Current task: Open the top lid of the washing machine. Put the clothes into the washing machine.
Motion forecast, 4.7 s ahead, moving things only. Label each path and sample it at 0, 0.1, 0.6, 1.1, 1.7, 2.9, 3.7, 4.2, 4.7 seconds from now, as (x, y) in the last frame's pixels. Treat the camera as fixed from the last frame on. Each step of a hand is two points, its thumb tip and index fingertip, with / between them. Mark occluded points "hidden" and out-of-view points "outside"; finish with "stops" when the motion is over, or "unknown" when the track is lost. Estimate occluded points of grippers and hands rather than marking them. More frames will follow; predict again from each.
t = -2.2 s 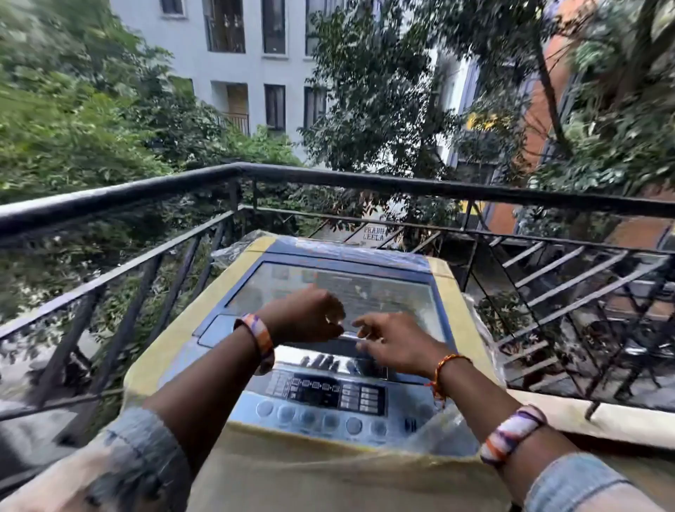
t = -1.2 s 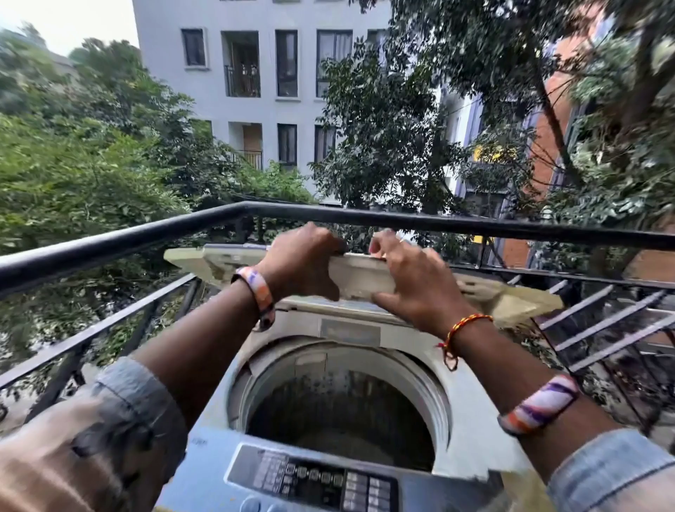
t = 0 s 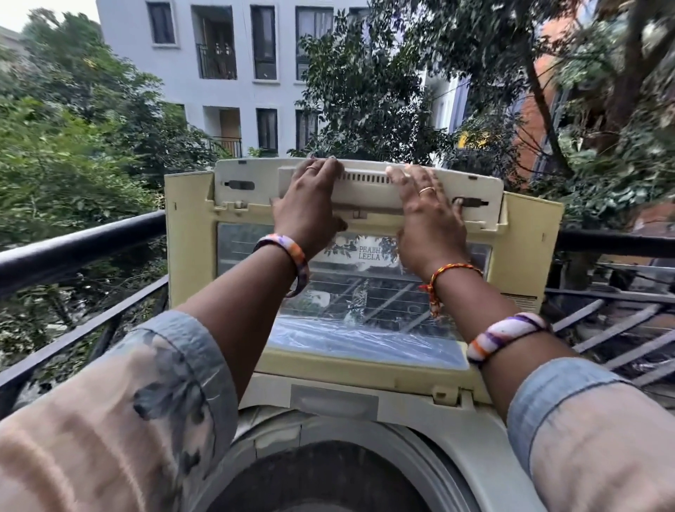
yellow washing machine lid with window: (356, 283) (357, 281) (360, 272) (363, 272) (375, 292) stops
left hand: (347, 222)/(340, 166) (348, 222)/(342, 169) (350, 212)/(346, 150) (357, 209)/(347, 125) outside outside outside outside outside
right hand: (430, 214)/(397, 155) (426, 211)/(396, 158) (432, 218)/(398, 151) (448, 215)/(430, 136) outside/(386, 471) outside outside outside outside

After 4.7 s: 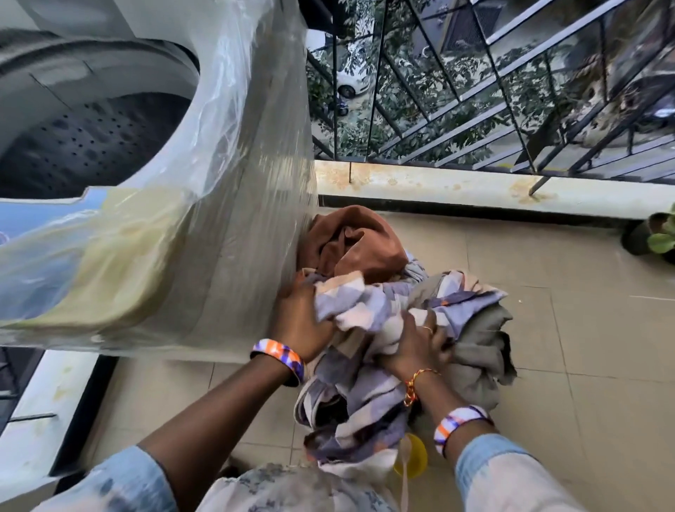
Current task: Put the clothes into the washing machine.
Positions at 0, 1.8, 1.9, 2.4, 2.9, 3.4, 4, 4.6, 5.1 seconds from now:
purple, cream and orange patterned sheet: (364, 359) outside (8, 4) (197, 168) (263, 203) outside (137, 129) (246, 192) outside
left hand: (337, 312)/(334, 272) outside outside (73, 101)/(125, 30) (140, 171)/(140, 160) outside (114, 175)/(129, 35) (169, 191)/(138, 169) outside
right hand: (371, 350)/(398, 311) outside outside (102, 222)/(252, 118) (323, 265)/(326, 256) outside (68, 213)/(206, 77) (303, 247)/(357, 191) outside

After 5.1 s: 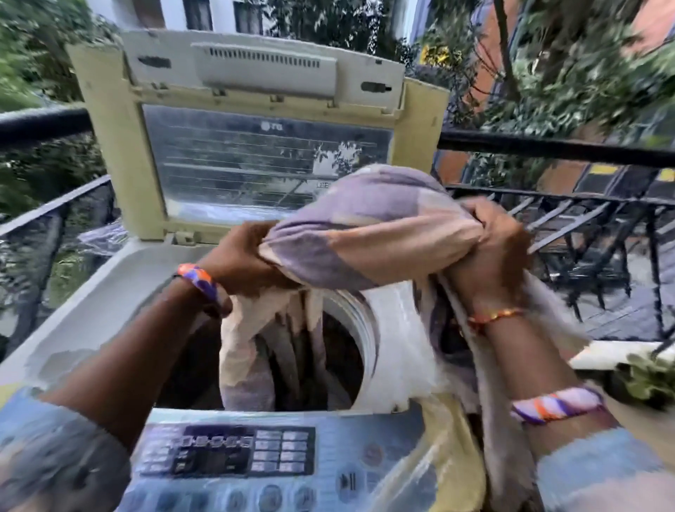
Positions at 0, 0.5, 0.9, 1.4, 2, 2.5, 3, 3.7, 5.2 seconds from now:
purple, cream and orange patterned sheet: (364, 238) (317, 366) (368, 354) (401, 359) (308, 264) (340, 354) (370, 365) (408, 360) (299, 350)
left hand: (304, 282)/(315, 248) (212, 324)/(231, 298) (350, 386)/(380, 288) (367, 355)/(370, 332) (249, 278)/(274, 250) (189, 346)/(207, 307) (311, 399)/(368, 315) (360, 334)/(385, 334) (236, 343)/(269, 284)
right hand: (442, 213)/(442, 212) (260, 344)/(257, 304) (371, 363)/(410, 310) (377, 392)/(448, 325) (359, 259)/(362, 236) (244, 356)/(249, 345) (396, 366)/(413, 299) (456, 414)/(464, 377) (383, 296)/(374, 271)

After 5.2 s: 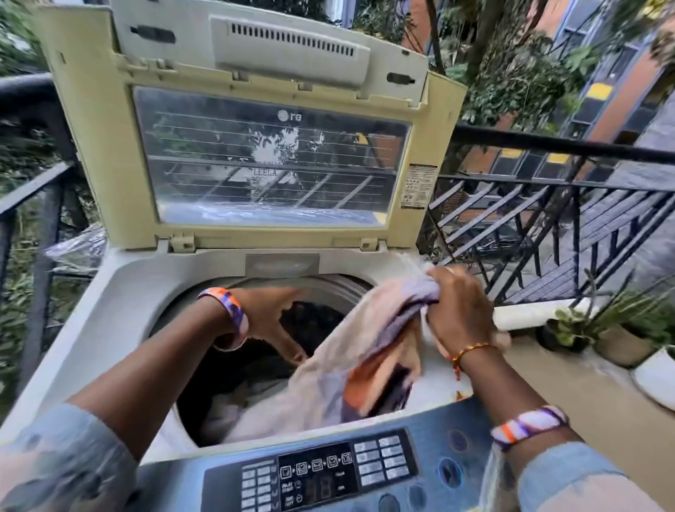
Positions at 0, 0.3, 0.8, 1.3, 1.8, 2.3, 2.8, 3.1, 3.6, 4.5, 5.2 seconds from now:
purple, cream and orange patterned sheet: (359, 354) (320, 334) (310, 307) (322, 338) (293, 362) (289, 406) (289, 406) (289, 406) (289, 406) (289, 406) hidden
large beige sheet: (516, 459) (516, 459) (516, 459) (516, 459) (516, 459) (516, 459) (516, 459) (516, 459) (516, 459) (516, 427) (499, 337)
left hand: (302, 357)/(313, 289) (338, 296)/(340, 258) (291, 278)/(301, 256) (314, 307)/(313, 294) (284, 349)/(289, 297) (285, 370)/(281, 351) (393, 310)/(377, 293) (510, 319)/(508, 316) (541, 440)/(513, 414) (551, 375)/(538, 365) (562, 283)/(550, 262)
right hand: (443, 291)/(426, 268) (331, 282)/(315, 230) (426, 304)/(419, 303) (319, 279)/(311, 280) (343, 315)/(328, 285) (322, 354)/(312, 340) (392, 290)/(381, 291) (538, 316)/(540, 319) (554, 462)/(550, 410) (599, 360)/(562, 339) (552, 370)/(545, 353)

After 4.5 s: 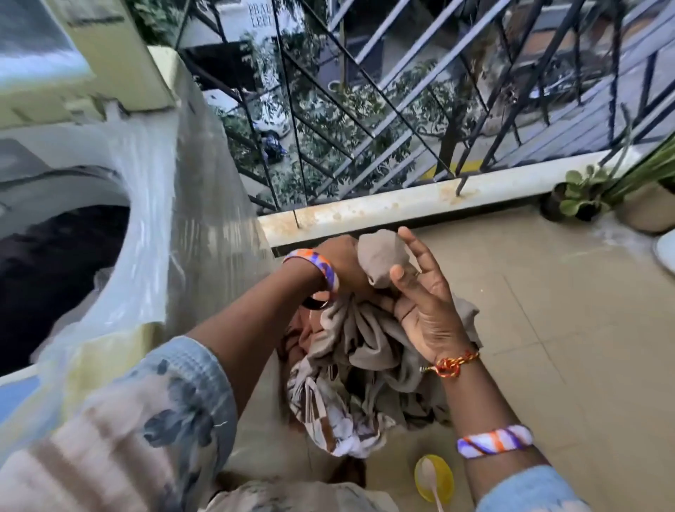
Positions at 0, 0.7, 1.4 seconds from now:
large beige sheet: (374, 327) (312, 230) (285, 258)
left hand: (374, 282)/(374, 265) (114, 150)/(129, 89) (50, 350)/outside
right hand: (390, 275)/(393, 230) (346, 283)/(361, 253) (228, 237)/(214, 234)

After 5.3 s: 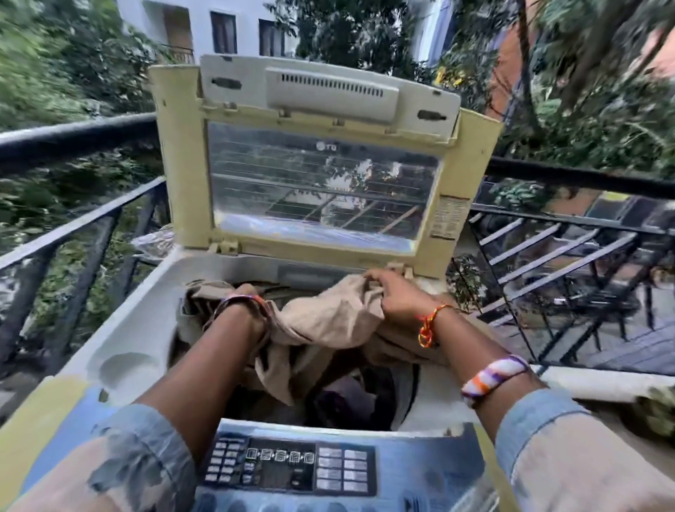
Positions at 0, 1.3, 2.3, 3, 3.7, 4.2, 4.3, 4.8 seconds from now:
large beige sheet: (332, 322) (493, 330) (372, 372) (435, 370) (476, 369) (486, 293) (459, 277) (444, 372)
left hand: (265, 293)/(261, 300) (512, 256)/(549, 242) (289, 314)/(278, 286) (420, 408)/(426, 302) (445, 353)/(450, 349) (467, 240)/(463, 187) (433, 236)/(423, 182) (278, 363)/(261, 330)
right hand: (364, 306)/(356, 290) (513, 399)/(534, 355) (360, 343)/(360, 306) (427, 389)/(447, 317) (466, 395)/(518, 326) (546, 289)/(558, 240) (508, 270)/(518, 218) (381, 380)/(383, 285)

